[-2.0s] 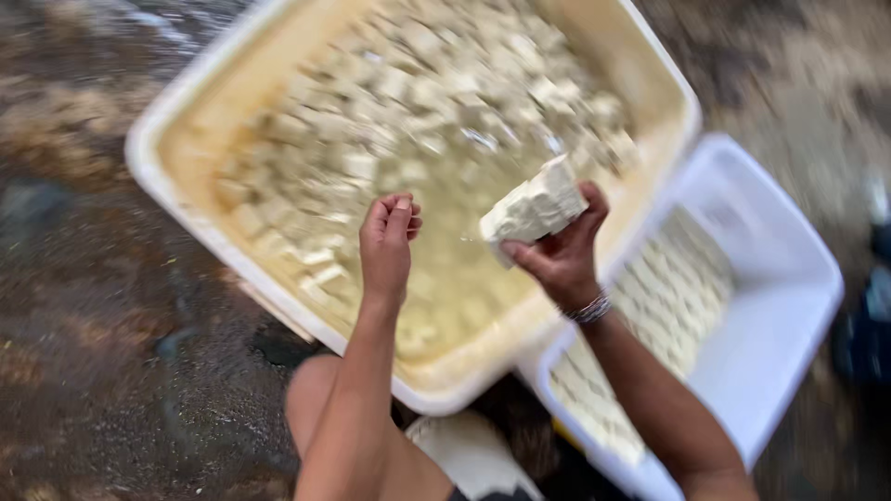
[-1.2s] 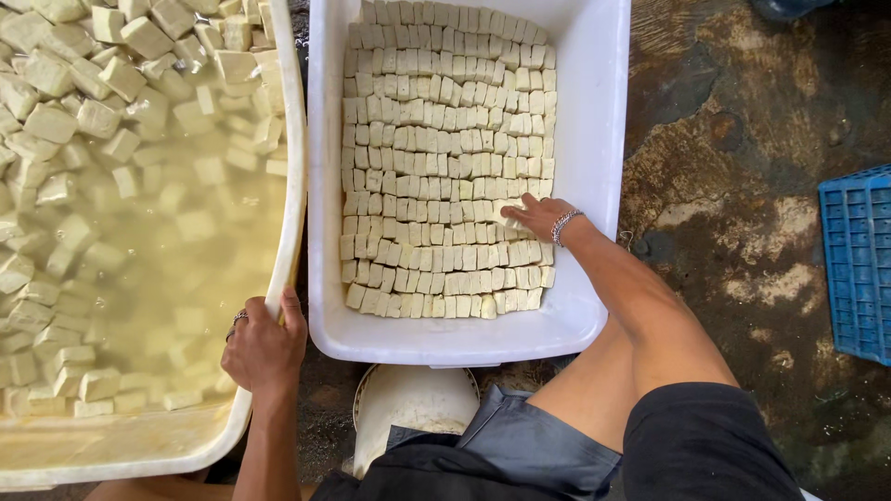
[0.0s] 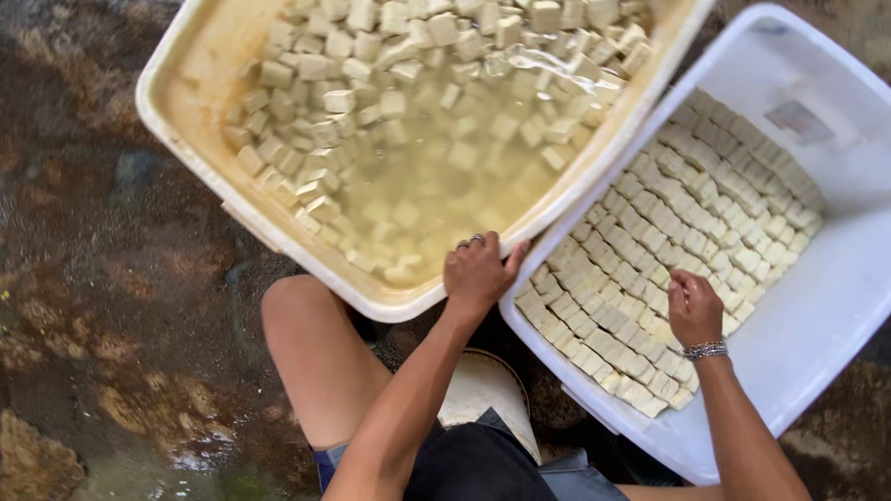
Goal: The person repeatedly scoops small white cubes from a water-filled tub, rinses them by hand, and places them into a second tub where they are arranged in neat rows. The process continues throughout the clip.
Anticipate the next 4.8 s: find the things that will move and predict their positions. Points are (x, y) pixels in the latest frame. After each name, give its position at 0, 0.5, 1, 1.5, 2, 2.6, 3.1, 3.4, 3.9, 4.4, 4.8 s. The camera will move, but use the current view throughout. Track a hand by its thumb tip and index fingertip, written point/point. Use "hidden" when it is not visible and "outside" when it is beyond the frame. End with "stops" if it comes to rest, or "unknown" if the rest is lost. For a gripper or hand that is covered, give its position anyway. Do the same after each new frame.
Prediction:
stack of white tofu cubes: hidden hidden (425, 208) (407, 218) (380, 78) (331, 118) (350, 136) (353, 146) (297, 112) (301, 137) (296, 138)
left hand: (522, 246)/(492, 250) (266, 139)/(288, 137) (211, 151)/(230, 142) (209, 159)/(226, 148) (207, 165)/(221, 155) (208, 160)/(224, 149) (191, 176)/(204, 165) (177, 185)/(189, 176) (174, 188)/(186, 178) (176, 187)/(188, 175) (170, 183)/(184, 171)
right hand: (670, 282)/(672, 270) (435, 221)/(424, 213) (426, 218)/(422, 199) (404, 228)/(407, 201) (379, 94)/(379, 67) (338, 146)/(322, 113) (374, 151)/(340, 137) (374, 145)/(339, 145) (298, 150)/(289, 97) (319, 174)/(289, 125) (321, 168)/(286, 127)

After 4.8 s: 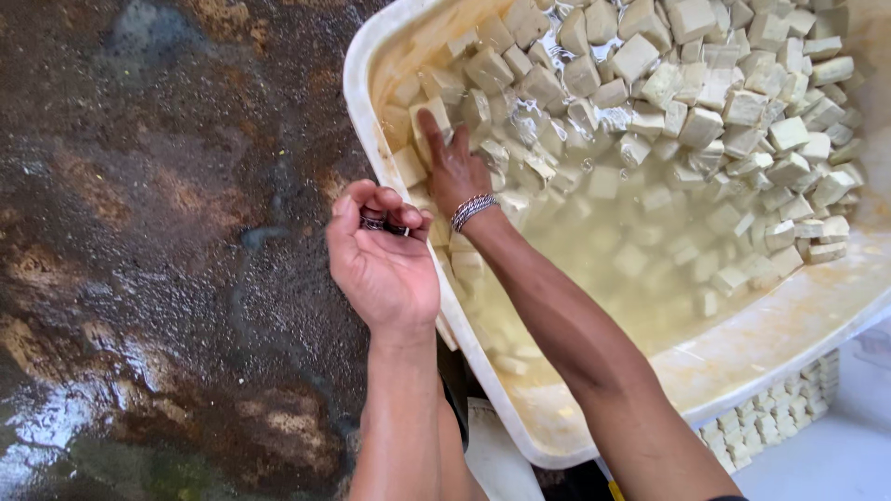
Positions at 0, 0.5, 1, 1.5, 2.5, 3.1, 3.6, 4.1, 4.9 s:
stack of white tofu cubes: (430, 127) (467, 136) (768, 337) (709, 432) hidden hidden hidden hidden hidden
stack of white tofu cubes: hidden hidden hidden hidden hidden hidden hidden (610, 253) (606, 177)
left hand: (345, 204)/(369, 193) (356, 201)/(375, 189) (626, 250)/(620, 245) (640, 363)/(607, 356) (644, 363)/(608, 354) (650, 350)/(635, 338) (619, 217)/(612, 209) (560, 178)/(569, 180) (515, 162)/(527, 163)
right hand: (440, 173)/(427, 110) (451, 164)/(493, 91) (734, 369)/(829, 312) (695, 448)/(734, 420) (628, 409)/(637, 388) (734, 344)/(736, 330) (636, 255)/(628, 236) (609, 269)/(617, 252) (584, 180)/(624, 167)

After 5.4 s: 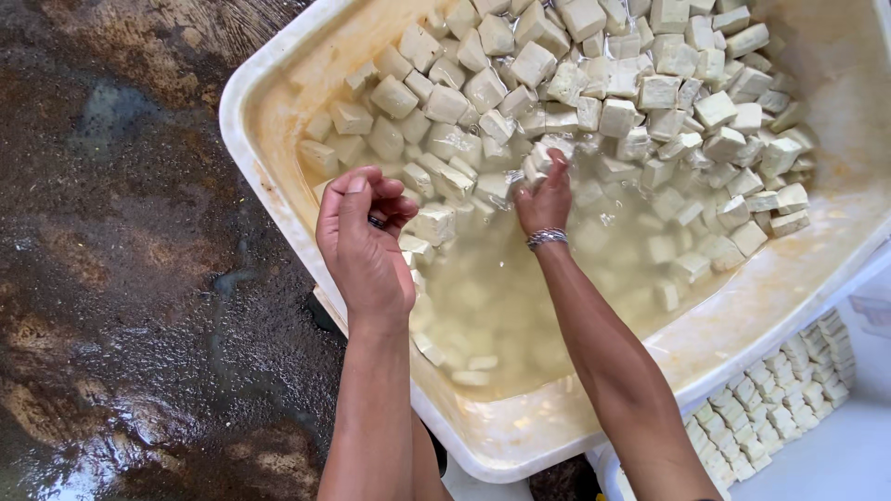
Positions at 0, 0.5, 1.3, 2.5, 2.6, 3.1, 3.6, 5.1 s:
stack of white tofu cubes: (546, 159) (416, 216) (430, 217) (671, 372) (679, 411) (699, 475) (750, 442) hidden
left hand: (358, 179)/(372, 175) (332, 182)/(347, 175) (353, 178)/(365, 174) (637, 347)/(653, 330) (648, 383)/(660, 365) (672, 441)/(681, 435) (743, 456)/(699, 411) (580, 380)/(555, 366)
right hand: (522, 180)/(550, 137) (426, 244)/(410, 218) (440, 230)/(415, 217) (642, 388)/(724, 369) (656, 420)/(728, 408) (675, 482)/(748, 481) (735, 450)/(767, 421) (633, 391)/(638, 346)

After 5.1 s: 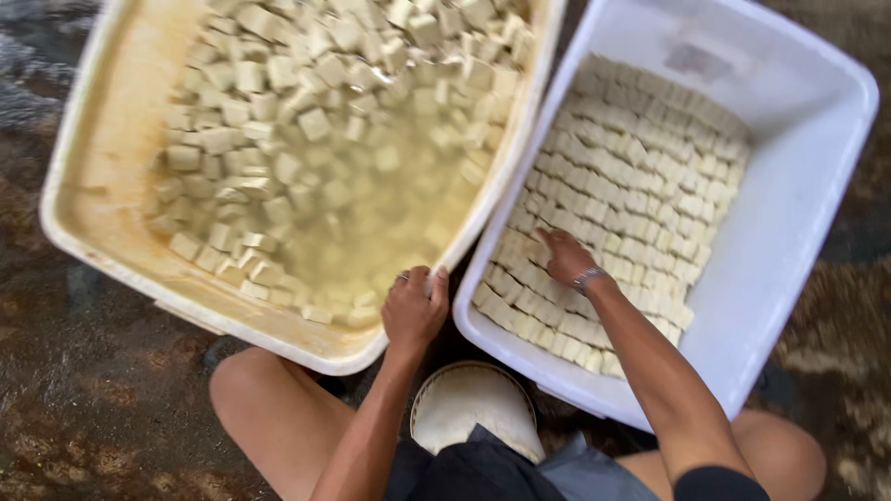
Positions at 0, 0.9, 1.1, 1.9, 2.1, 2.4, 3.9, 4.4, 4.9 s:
stack of white tofu cubes: hidden hidden (370, 215) (324, 161) (305, 210) (329, 198) (445, 249) (565, 246) (509, 238)
left hand: (439, 272)/(425, 275) (159, 222)/(177, 215) (162, 231)/(178, 223) (162, 231)/(174, 223) (164, 228)/(179, 220) (156, 231)/(171, 222) (274, 192)/(286, 195) (428, 267)/(411, 279) (429, 273)/(408, 291)
right hand: (552, 263)/(535, 224) (380, 227)/(378, 224) (366, 220)/(372, 202) (323, 172)/(323, 150) (313, 227)/(298, 207) (347, 211)/(318, 197) (437, 271)/(461, 214) (548, 252)/(577, 219) (515, 256)/(497, 223)

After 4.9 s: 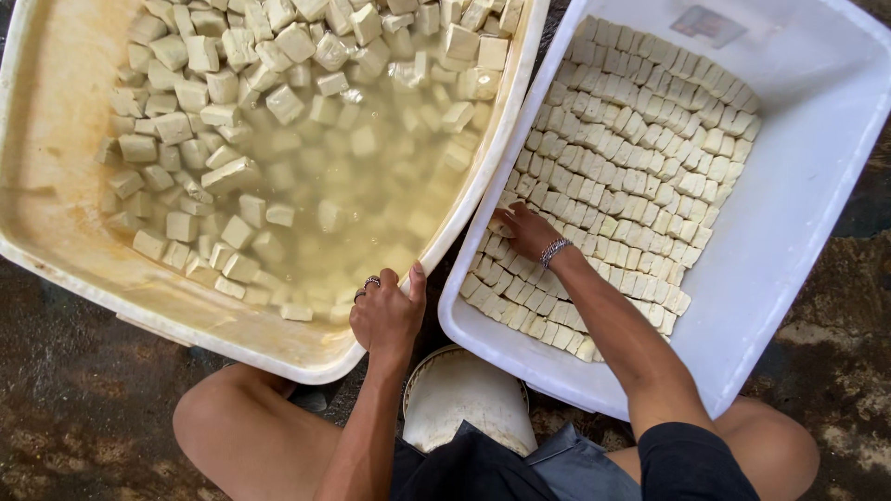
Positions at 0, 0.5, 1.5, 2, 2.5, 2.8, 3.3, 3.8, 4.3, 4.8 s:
stack of white tofu cubes: hidden hidden hidden (338, 208) (318, 202) (307, 199) (280, 223) (295, 193) (290, 234) (324, 228)
left hand: (414, 268)/(393, 285) (419, 264)/(397, 286) (230, 207)/(247, 212) (80, 251)/(105, 243) (93, 259)/(110, 252) (88, 256)/(105, 249) (72, 285)/(87, 277) (63, 294)/(78, 284) (74, 279)/(88, 269) (68, 262)/(84, 254)
right hand: (506, 241)/(487, 207) (489, 209)/(487, 207) (374, 220)/(352, 213) (344, 220)/(334, 202) (319, 206)/(293, 183) (311, 213)/(293, 184) (286, 237)/(263, 210) (294, 210)/(288, 175) (306, 248)/(272, 233) (347, 236)/(315, 230)

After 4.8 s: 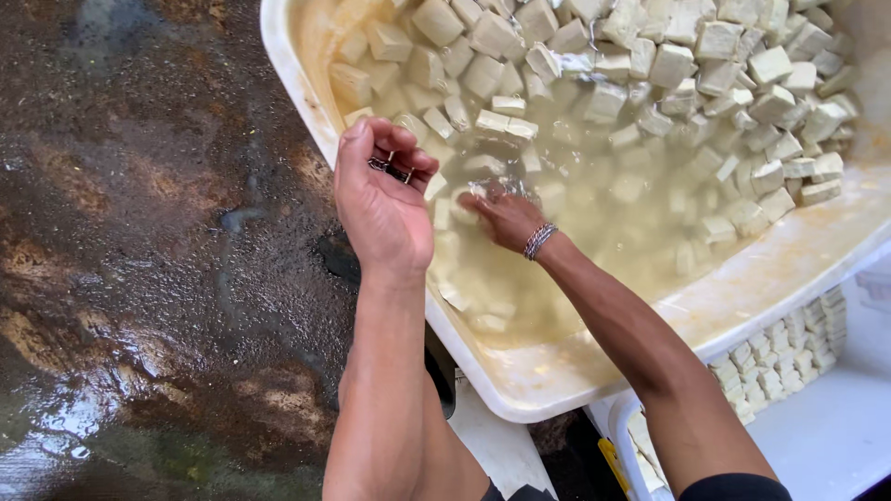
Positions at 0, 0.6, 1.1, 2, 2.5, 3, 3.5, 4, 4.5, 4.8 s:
stack of white tofu cubes: (472, 203) (714, 290) (722, 402) (673, 393) (669, 398) hidden hidden hidden hidden hidden
left hand: (358, 127)/(379, 130) (545, 217)/(525, 194) (532, 241)/(524, 223) (686, 400)/(682, 387) (680, 412)/(673, 397) (697, 417)/(696, 380) (551, 213)/(544, 207) (543, 160)/(548, 159) (487, 130)/(496, 132) (479, 127)/(490, 125)
right hand: (487, 226)/(463, 199) (717, 298)/(749, 263) (711, 417)/(735, 393) (661, 403)/(667, 383) (661, 412)/(664, 392) (770, 416)/(772, 397) (731, 260)/(726, 247) (658, 224)/(671, 211) (594, 202)/(588, 178) (595, 202)/(585, 174)

